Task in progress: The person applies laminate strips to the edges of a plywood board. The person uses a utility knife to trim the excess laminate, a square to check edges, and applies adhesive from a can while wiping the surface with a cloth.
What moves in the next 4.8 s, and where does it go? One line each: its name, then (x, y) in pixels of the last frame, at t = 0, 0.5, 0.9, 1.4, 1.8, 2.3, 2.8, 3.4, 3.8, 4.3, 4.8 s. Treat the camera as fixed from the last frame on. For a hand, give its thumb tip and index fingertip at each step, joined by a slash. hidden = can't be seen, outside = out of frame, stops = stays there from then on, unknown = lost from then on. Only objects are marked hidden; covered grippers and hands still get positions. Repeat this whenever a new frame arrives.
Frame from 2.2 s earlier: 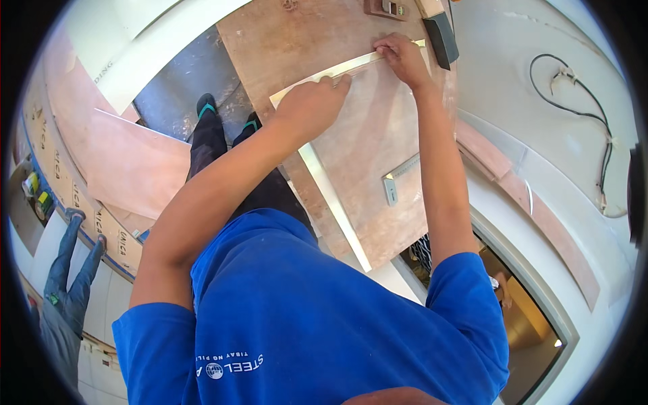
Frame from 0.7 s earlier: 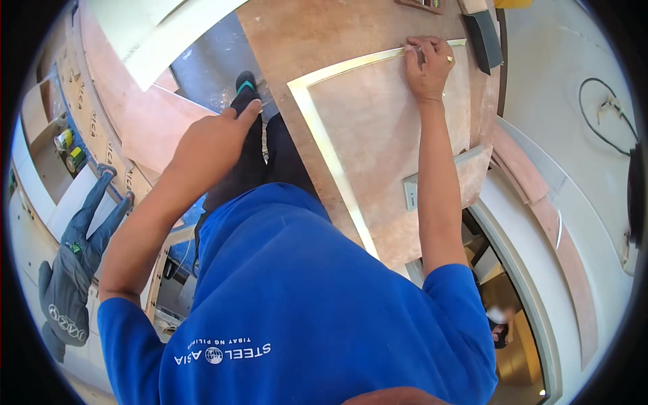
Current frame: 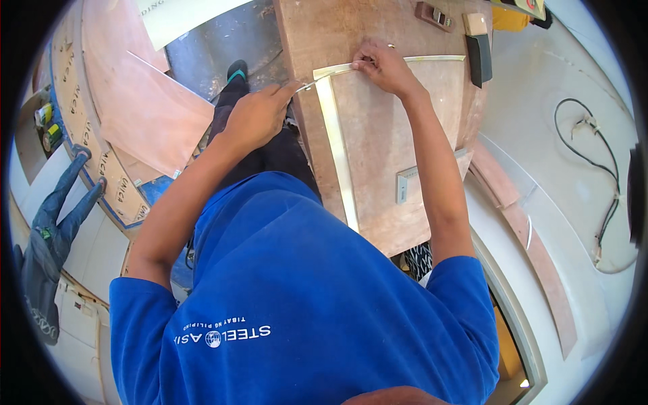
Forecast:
metal utility knife: (306, 86) (308, 78) (339, 62) (332, 66) (279, 85) (281, 80) (348, 43) (443, 53) (354, 62) (261, 63) (244, 71)
short cream laminate strip: (395, 61) (397, 53) (383, 52) (378, 54) (377, 53) (386, 56) (395, 53) (395, 53) (395, 53) (386, 58) (453, 14)
left hand: (285, 103)/(296, 83) (286, 96)/(300, 77) (300, 82)/(331, 63) (294, 92)/(323, 67) (242, 110)/(269, 78) (256, 101)/(276, 73) (331, 59)/(349, 39) (433, 63)/(437, 56) (337, 76)/(350, 60) (238, 84)/(252, 55) (222, 93)/(233, 68)
right hand: (354, 64)/(359, 62) (354, 53)/(356, 54) (380, 57)/(381, 47) (379, 63)/(380, 50) (377, 62)/(380, 48) (382, 61)/(388, 45) (400, 70)/(426, 50) (384, 94)/(430, 74) (387, 93)/(431, 75) (378, 62)/(378, 52) (459, 47)/(457, 41)

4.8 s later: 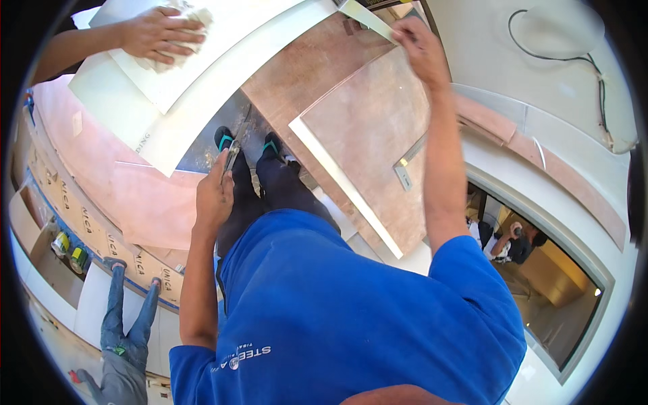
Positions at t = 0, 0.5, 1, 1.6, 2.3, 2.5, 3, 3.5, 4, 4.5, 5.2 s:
plywood board with laminate edging: (380, 147) (380, 147) (380, 147) (377, 138) (378, 139) (376, 140) (375, 142) (380, 146) (380, 146) (380, 146) (394, 168)
metal utility knife: (235, 149) (255, 151) (262, 148) (375, 55) (389, 47) (385, 51) (294, 93) (286, 120) (240, 158) (259, 144) (272, 86)
short cream laminate strip: (373, 22) (467, 62) (338, 67) (338, 67) (338, 67) (338, 67) (338, 67) (318, 71) (322, 75) (491, 134) (402, 268)
left hand: (228, 174)/(225, 150) (243, 175)/(245, 153) (244, 170)/(247, 148) (345, 80)/(355, 57) (376, 63)/(380, 52) (367, 70)/(371, 59) (286, 117)/(288, 97) (282, 141)/(284, 131) (238, 179)/(240, 169) (250, 163)/(251, 156) (273, 98)/(270, 95)
right hand: (393, 41)/(389, 38) (471, 75)/(472, 69) (392, 67)/(397, 53) (387, 85)/(406, 77) (386, 86)/(406, 79) (386, 85)/(406, 78) (397, 77)/(410, 71) (375, 49)/(376, 37) (393, 50)/(397, 46) (493, 161)/(491, 161) (380, 269)/(379, 269)

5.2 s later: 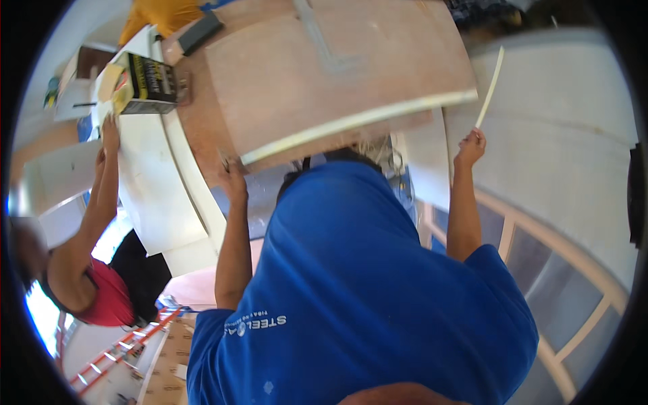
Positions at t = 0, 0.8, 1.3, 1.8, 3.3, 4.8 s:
plywood board with laminate edging: (344, 66) (344, 63) (346, 62) (348, 67) (364, 48) (364, 48)
metal utility knife: (224, 161) (241, 141) (276, 163) (249, 159) (234, 101) (221, 12)
short cream laminate strip: (486, 106) hidden hidden hidden hidden (403, 158)
left hand: (231, 163)/(232, 162) (244, 154)/(240, 149) (279, 173)/(275, 170) (257, 168)/(252, 165) (242, 113)/(240, 111) (229, 21)/(226, 21)
right hand: (472, 130)/(471, 131) (438, 102)/(436, 109) (439, 77)/(440, 78) (433, 110)/(440, 120) (448, 75)/(460, 83) (405, 95)/(404, 89)

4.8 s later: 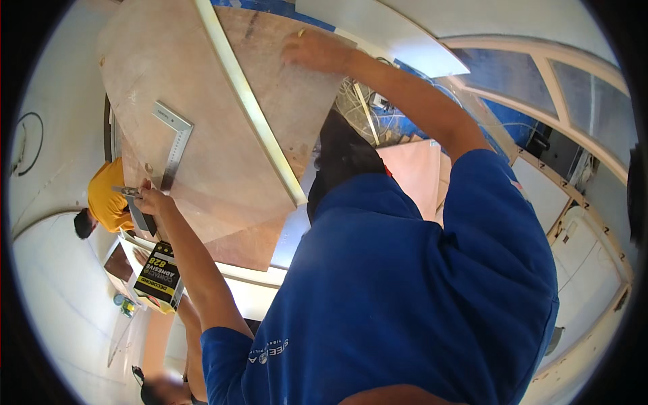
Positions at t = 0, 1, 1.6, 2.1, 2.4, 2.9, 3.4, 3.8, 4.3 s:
plywood board with laminate edging: (197, 111) (209, 161) (211, 153) (210, 128) (210, 128) (210, 128) (210, 128) (210, 114) (229, 108)
metal utility knife: (130, 191) (258, 242) (267, 240) (252, 230) (252, 228) (297, 246) (297, 234) (290, 214) (280, 229)
steel try square: (179, 144) (179, 144) (179, 144) (179, 144) (179, 144) (169, 170) (146, 190) stops
left hand: (140, 187)/(139, 186) (268, 246)/(268, 241) (280, 243)/(282, 238) (268, 236)/(266, 232) (264, 231)/(256, 228) (310, 249)/(307, 244) (310, 234)/(308, 228) (302, 214)/(301, 210) (294, 233)/(299, 232)
right hand: (295, 56)/(287, 52) (300, 168)/(310, 166) (313, 165)/(320, 170) (310, 102)/(310, 102) (224, 124)/(204, 116) (183, 138)/(170, 143) (147, 133)/(133, 130) outside outside

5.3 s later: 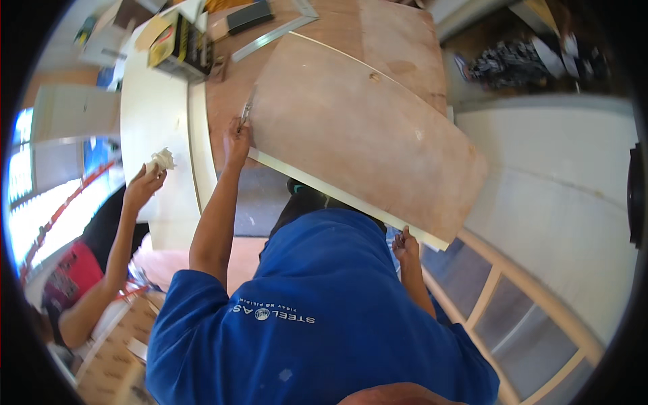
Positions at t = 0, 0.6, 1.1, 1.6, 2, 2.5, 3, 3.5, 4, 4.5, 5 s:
plywood board with laminate edging: (359, 137) (373, 137) (372, 133) (364, 128) (368, 119) (364, 116) (359, 124) (379, 130) (367, 114) (359, 115) (358, 118)
metal utility knife: (246, 111) (265, 62) (285, 23) (283, 21) (324, 1) outside outside outside outside hidden hidden
steel try square: (290, 26) (290, 26) (290, 26) (290, 26) (290, 26) (270, 27) (299, 13) (298, 9) (296, 3) outside (243, 31)
left hand: (247, 126)/(245, 126) (264, 70)/(257, 63) (280, 35)/(278, 27) (278, 29)/(275, 23) (315, 8)/(306, 6) (309, 7)/(302, 6) (298, 11)/(301, 8) (306, 4)/(296, 0) (295, 2)/outside outside outside
right hand: (408, 223)/(405, 229) (392, 263)/(388, 264) (421, 244)/(410, 234) (418, 247)/(408, 236) (418, 250)/(410, 240) (419, 248)/(408, 236) (417, 248)/(408, 237) (414, 248)/(403, 240) (416, 250)/(404, 241) (422, 252)/(414, 242) (399, 246)/(389, 235)

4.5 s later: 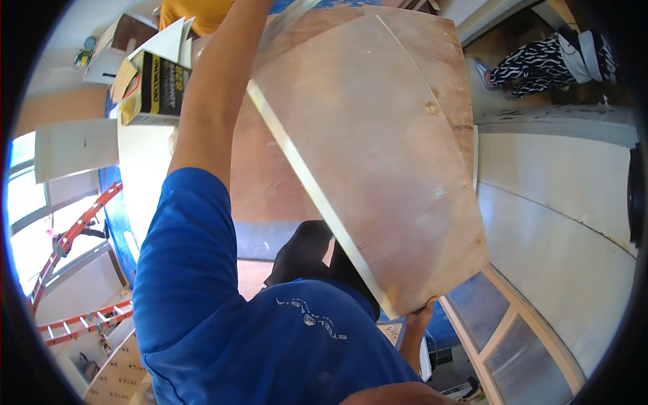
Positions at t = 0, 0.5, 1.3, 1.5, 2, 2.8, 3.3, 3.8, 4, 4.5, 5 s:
plywood board with laminate edging: (375, 157) (372, 164) (333, 157) (333, 157) (335, 185) (342, 203) (342, 203) (344, 175) (338, 159) (332, 159) (322, 172)
metal utility knife: hidden hidden hidden hidden (150, 62) (129, 161) (165, 141) (201, 125) (211, 117) (213, 97) (235, 206)
steel try square: (289, 16) (215, 78) (143, 142) (124, 182) (212, 135) (186, 218) (222, 215) (226, 209) (232, 176) (231, 161) (231, 161)
left hand: outside outside (68, 67)/(76, 54) (69, 105)/(76, 93) (150, 85)/(159, 77) (131, 172)/(142, 164) (167, 167)/(173, 161) (195, 157)/(199, 157) (211, 133)/(211, 132) (213, 110)/(212, 109) (242, 222)/(249, 222)
right hand: (436, 299)/(429, 285) (412, 294)/(403, 278) (359, 301)/(357, 306) (430, 229)/(433, 227) (412, 208)/(427, 204) (418, 258)/(420, 260) (345, 316)/(349, 302) (271, 315)/(267, 308) (302, 309)/(299, 298) (354, 311)/(351, 306) (401, 277)/(394, 271)

